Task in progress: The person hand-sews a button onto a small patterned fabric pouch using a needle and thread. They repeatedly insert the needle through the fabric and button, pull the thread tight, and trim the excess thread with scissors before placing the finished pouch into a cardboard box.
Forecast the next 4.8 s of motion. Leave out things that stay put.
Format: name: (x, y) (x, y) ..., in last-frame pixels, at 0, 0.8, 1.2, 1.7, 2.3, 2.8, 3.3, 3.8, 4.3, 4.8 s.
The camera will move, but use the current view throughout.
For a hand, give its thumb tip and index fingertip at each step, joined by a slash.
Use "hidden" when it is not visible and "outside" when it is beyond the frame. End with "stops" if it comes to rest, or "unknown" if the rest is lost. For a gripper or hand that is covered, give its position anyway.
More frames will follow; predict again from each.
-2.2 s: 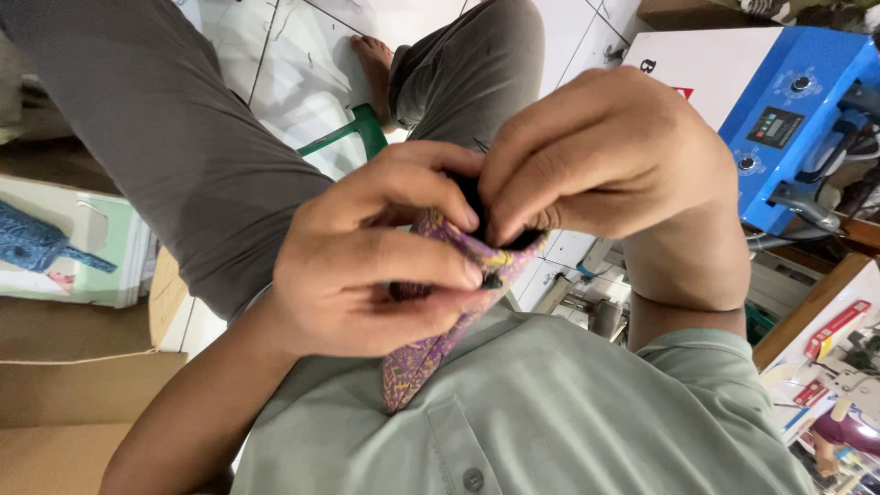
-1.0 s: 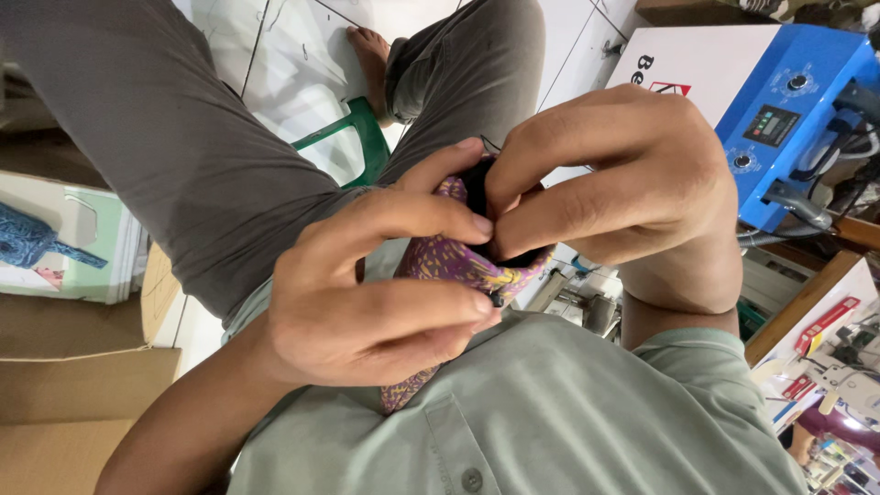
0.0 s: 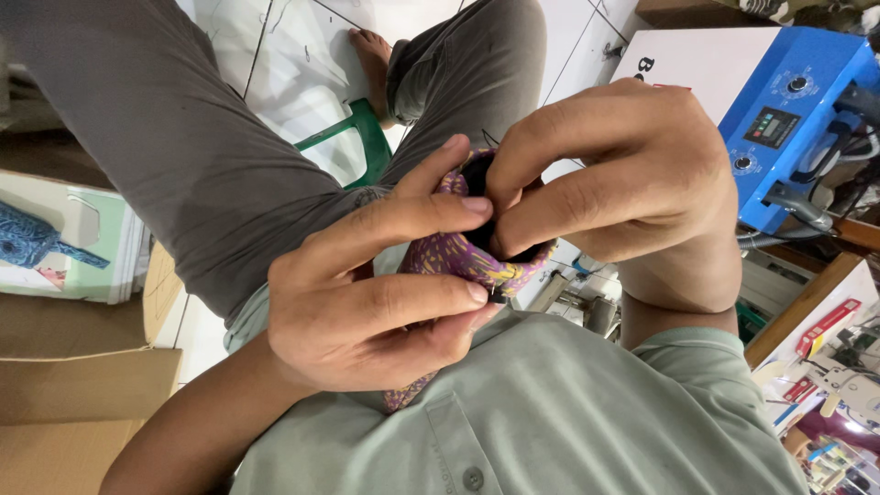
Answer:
sewing needle with black thread: (494, 253) (504, 276) (496, 308) (491, 294) (487, 285) (492, 290) (490, 291) (496, 296) (509, 285) (508, 278)
small black button: (496, 298) (501, 319) (500, 324) (495, 309) (490, 297) (492, 305) (483, 305) (488, 312) (489, 322) (497, 313)
left hand: (497, 304)/(470, 283) (498, 335)/(460, 306) (492, 342)/(458, 300) (501, 323)/(450, 286) (492, 310)/(449, 283) (487, 317)/(460, 298) (478, 317)/(461, 296) (477, 324)/(465, 298) (476, 329)/(463, 308) (485, 323)/(485, 302)
right hand: (514, 219)/(507, 225) (530, 239)/(514, 250) (525, 235)/(510, 260) (525, 204)/(511, 237) (522, 211)/(513, 227) (523, 204)/(513, 231) (529, 208)/(513, 233) (540, 244)/(518, 243) (542, 267)/(526, 256) (544, 257)/(532, 248)

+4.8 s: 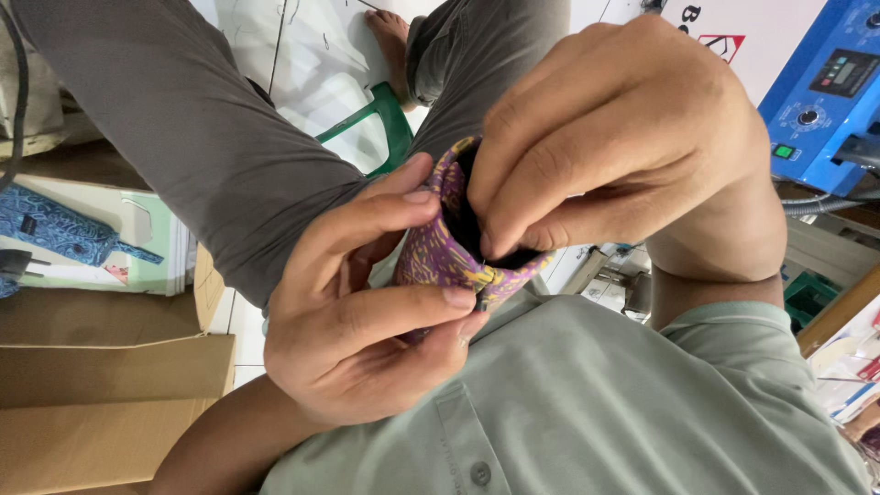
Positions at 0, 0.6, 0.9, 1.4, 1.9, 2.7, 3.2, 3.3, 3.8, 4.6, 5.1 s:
purple patterned fabric pouch: (443, 268) (435, 276) (422, 287) (399, 283) (417, 298) (437, 267) (395, 264) (393, 267) (390, 311) (409, 263) (412, 251)
sewing needle with black thread: (483, 267) (465, 230) (441, 284) (410, 264) (441, 269) (508, 281) hidden hidden hidden hidden hidden
small black button: (478, 304) hidden hidden hidden hidden hidden (381, 203) (377, 209) (381, 214) (387, 222) (391, 217)
left hand: (471, 314)/(461, 293) (460, 293)/(445, 273) (457, 276)/(433, 258) (439, 251)/(417, 216) (460, 263)/(433, 229) (429, 193)/(422, 168) (387, 206)/(364, 182) (382, 209)/(355, 193) (397, 255)/(407, 225) (378, 226)/(396, 200) (385, 222)/(389, 199)
right hand: (522, 242)/(506, 233) (488, 217)/(482, 166) (462, 209)/(454, 149) (455, 249)/(417, 244) (453, 243)/(433, 268) (522, 326)/(532, 308) (632, 279)/(615, 263) (538, 272)/(521, 258) (415, 201)/(398, 186) (530, 249)/(526, 237) (570, 262)/(564, 249)

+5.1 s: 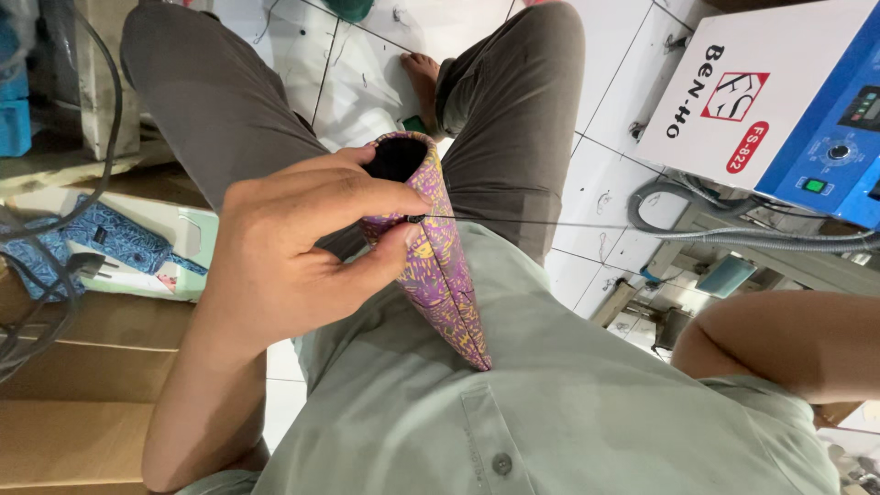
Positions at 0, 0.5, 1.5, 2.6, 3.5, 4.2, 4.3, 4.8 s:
purple patterned fabric pouch: (432, 247) (431, 253) (439, 237) (452, 227) (383, 190) (358, 200) (366, 194) (360, 158)
sewing needle with black thread: hidden (453, 248) (464, 249) (504, 271) hidden hidden hidden hidden
small black button: (415, 217) (421, 235) (453, 242) (503, 260) hidden hidden hidden hidden
left hand: (410, 223)/(414, 200) (419, 239)/(419, 211) (442, 254)/(417, 208) (451, 295)/(476, 251) (460, 294)/(472, 267) (445, 275)/(437, 268) (451, 276)/(444, 263) (434, 253)/(432, 238)
right hand: (582, 272)/(576, 260) (474, 255)/(485, 234) (489, 266)/(494, 246) (517, 275)/(531, 269) (518, 243)/(505, 234) (475, 230)/(447, 206) (478, 220)/(459, 201) (461, 178)/(456, 170)

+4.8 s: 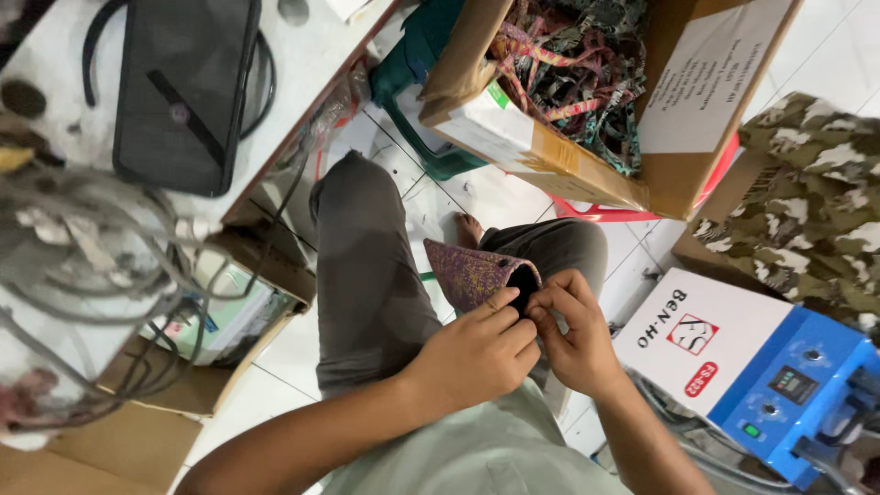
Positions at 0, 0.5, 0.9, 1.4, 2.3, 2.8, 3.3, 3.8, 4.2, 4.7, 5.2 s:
purple patterned fabric pouch: (477, 275) (500, 288) (489, 328) (477, 336) (419, 394) (440, 431) (476, 416) (488, 399) (479, 387) (475, 367) (478, 363)
sewing needle with black thread: hidden (597, 293) hidden hidden (471, 240) (619, 297) (866, 270) (826, 287) (739, 304) (626, 326) (510, 348)
small black button: hidden hidden hidden (440, 306) (411, 382) (441, 415) (475, 398) (508, 380) (496, 360) (492, 342) (479, 365)
left hand: (516, 354)/(516, 343) (504, 352)/(514, 348) (442, 311)/(441, 299) (420, 323)/(412, 307) (385, 384)/(384, 375) (424, 423)/(420, 408) (494, 390)/(492, 382) (507, 372)/(506, 361) (481, 360)/(490, 340) (486, 376)/(487, 319) (489, 385)/(497, 320)
right hand: (533, 311)/(533, 305) (612, 283)/(605, 285) (403, 202)/(337, 164) (355, 173)/(282, 123) (485, 213)/(487, 159) (652, 273)/(647, 270) (872, 276)/(867, 291) (852, 285)/(829, 301) (852, 280)/(829, 289) (750, 276)/(747, 283) (527, 344)/(529, 338)

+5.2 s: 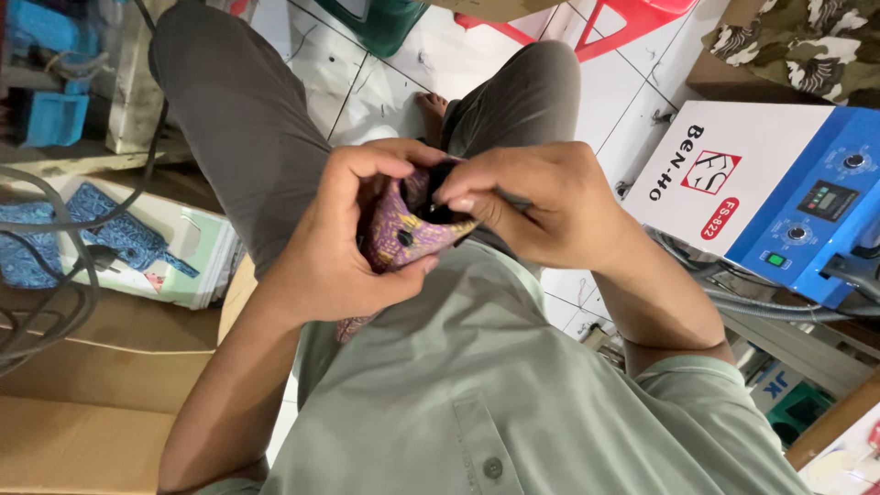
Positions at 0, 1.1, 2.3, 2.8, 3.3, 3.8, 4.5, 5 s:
purple patterned fabric pouch: (401, 237) (492, 248) (525, 273) (522, 275) (514, 268) (544, 265) (536, 266) (536, 268)
small black button: (404, 238) (527, 244) (543, 268) (541, 269) (527, 256) (539, 244) (529, 242) (522, 245)
left hand: (430, 260)/(404, 174) (525, 267)/(521, 168) (550, 296)/(541, 198) (547, 299)/(538, 204) (553, 276)/(536, 193) (529, 250)/(524, 225) (524, 243)/(518, 218) (519, 247)/(505, 223)
right hand: (457, 198)/(455, 188) (547, 199)/(546, 205) (590, 241)/(585, 235) (585, 243)/(580, 236) (563, 242)/(558, 233) (580, 232)/(565, 223) (576, 221)/(572, 214) (590, 220)/(573, 210)

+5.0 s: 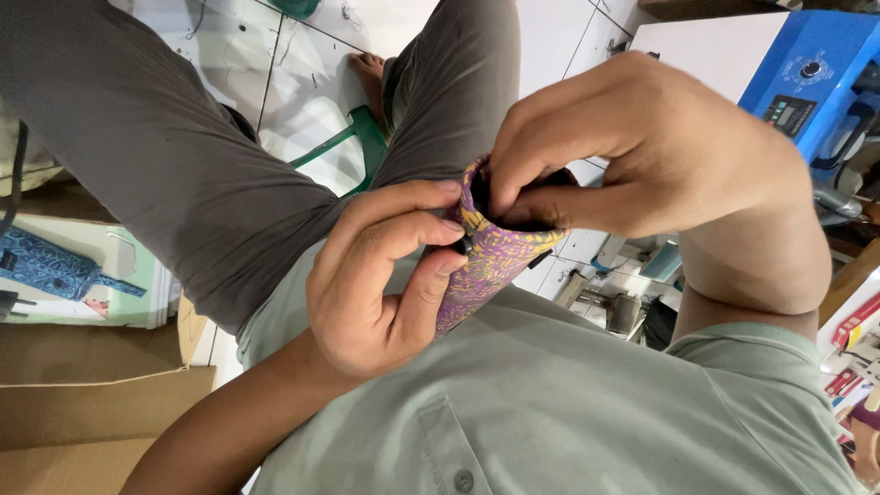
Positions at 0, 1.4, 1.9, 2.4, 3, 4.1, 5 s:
purple patterned fabric pouch: (481, 268) (416, 275) (420, 259) (430, 253) (418, 244) (451, 210) (414, 182)
sewing needle with black thread: hidden (434, 306) (441, 277) (443, 274) (441, 253) (472, 208) hidden
small black button: (462, 245) (397, 321) (411, 292) (422, 281) (421, 259) (455, 221) (437, 142)
left hand: (460, 246)/(439, 222) (408, 290)/(422, 200) (420, 294)/(431, 182) (433, 289)/(434, 186) (452, 293)/(429, 182) (454, 231)/(441, 196) (438, 231)/(416, 136)
right hand: (536, 203)/(513, 197) (487, 287)/(463, 270) (476, 263)/(462, 249) (483, 253)/(466, 246) (474, 234)/(460, 230) (485, 206)/(492, 179) (489, 159)/(496, 116)

